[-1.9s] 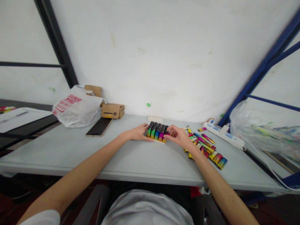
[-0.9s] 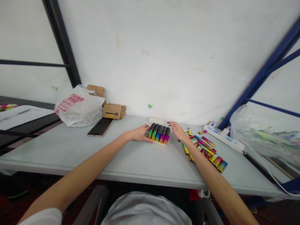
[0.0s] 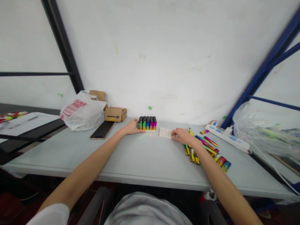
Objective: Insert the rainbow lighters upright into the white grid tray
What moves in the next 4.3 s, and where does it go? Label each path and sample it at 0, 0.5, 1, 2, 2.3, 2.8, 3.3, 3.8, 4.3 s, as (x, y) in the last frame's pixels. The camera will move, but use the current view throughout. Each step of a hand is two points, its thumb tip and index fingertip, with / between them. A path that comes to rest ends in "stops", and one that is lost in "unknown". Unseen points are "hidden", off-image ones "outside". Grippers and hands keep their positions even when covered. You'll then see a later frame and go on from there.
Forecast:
tray filled with rainbow lighters: (148, 124) (160, 121) stops
white grid tray: (166, 133) (157, 141) (158, 136) (161, 135) (161, 135) (162, 135) stops
pink rainbow lighter: (155, 125) (166, 124) stops
green-gold rainbow lighter: hidden (184, 132) (184, 132) (178, 131) (179, 128) (176, 126) (173, 131) (166, 134) (162, 133)
left hand: (145, 132)/(142, 125) (157, 129)/(152, 124) (154, 129)/(152, 129) (156, 140)/(154, 131) (157, 140)/(155, 132) stops
right hand: (172, 138)/(172, 137) (164, 146)/(162, 144) (164, 140)/(163, 138) (177, 133)/(176, 131) (175, 126)/(176, 127) (170, 123)/(171, 130) (168, 130)/(172, 135) (164, 129)/(167, 135) (162, 133)/(162, 133)

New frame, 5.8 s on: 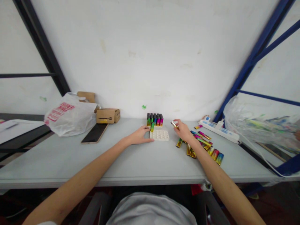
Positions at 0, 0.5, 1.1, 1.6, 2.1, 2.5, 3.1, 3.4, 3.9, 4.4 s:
gold rainbow lighter: (174, 125) (169, 127) (168, 128) (163, 133) (156, 131) (154, 132) stops
right hand: (175, 128)/(172, 123) (164, 127)/(169, 132) (164, 129)/(169, 133) (162, 129)/(163, 134) (155, 132)/(154, 132) (154, 131)/(153, 132) (151, 129)/(154, 132) (151, 127)/(157, 132) (158, 127)/(161, 132) (181, 129)/(184, 130)

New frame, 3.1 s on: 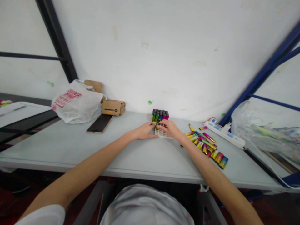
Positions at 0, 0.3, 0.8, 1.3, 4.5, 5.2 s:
green-gold rainbow lighter: (183, 142) (183, 142) (183, 142) (183, 142) (171, 124) (162, 128)
right hand: (155, 125)/(158, 128) (155, 123)/(161, 129) (162, 124)/(164, 129) (185, 128)/(188, 129) (166, 121)/(166, 127) (161, 127)/(161, 128)

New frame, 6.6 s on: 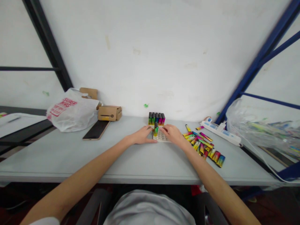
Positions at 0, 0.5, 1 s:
red-gold rainbow lighter: (187, 134) (185, 132) (174, 131)
right hand: (161, 128)/(163, 132) (181, 131)/(184, 129) (173, 133)/(171, 125)

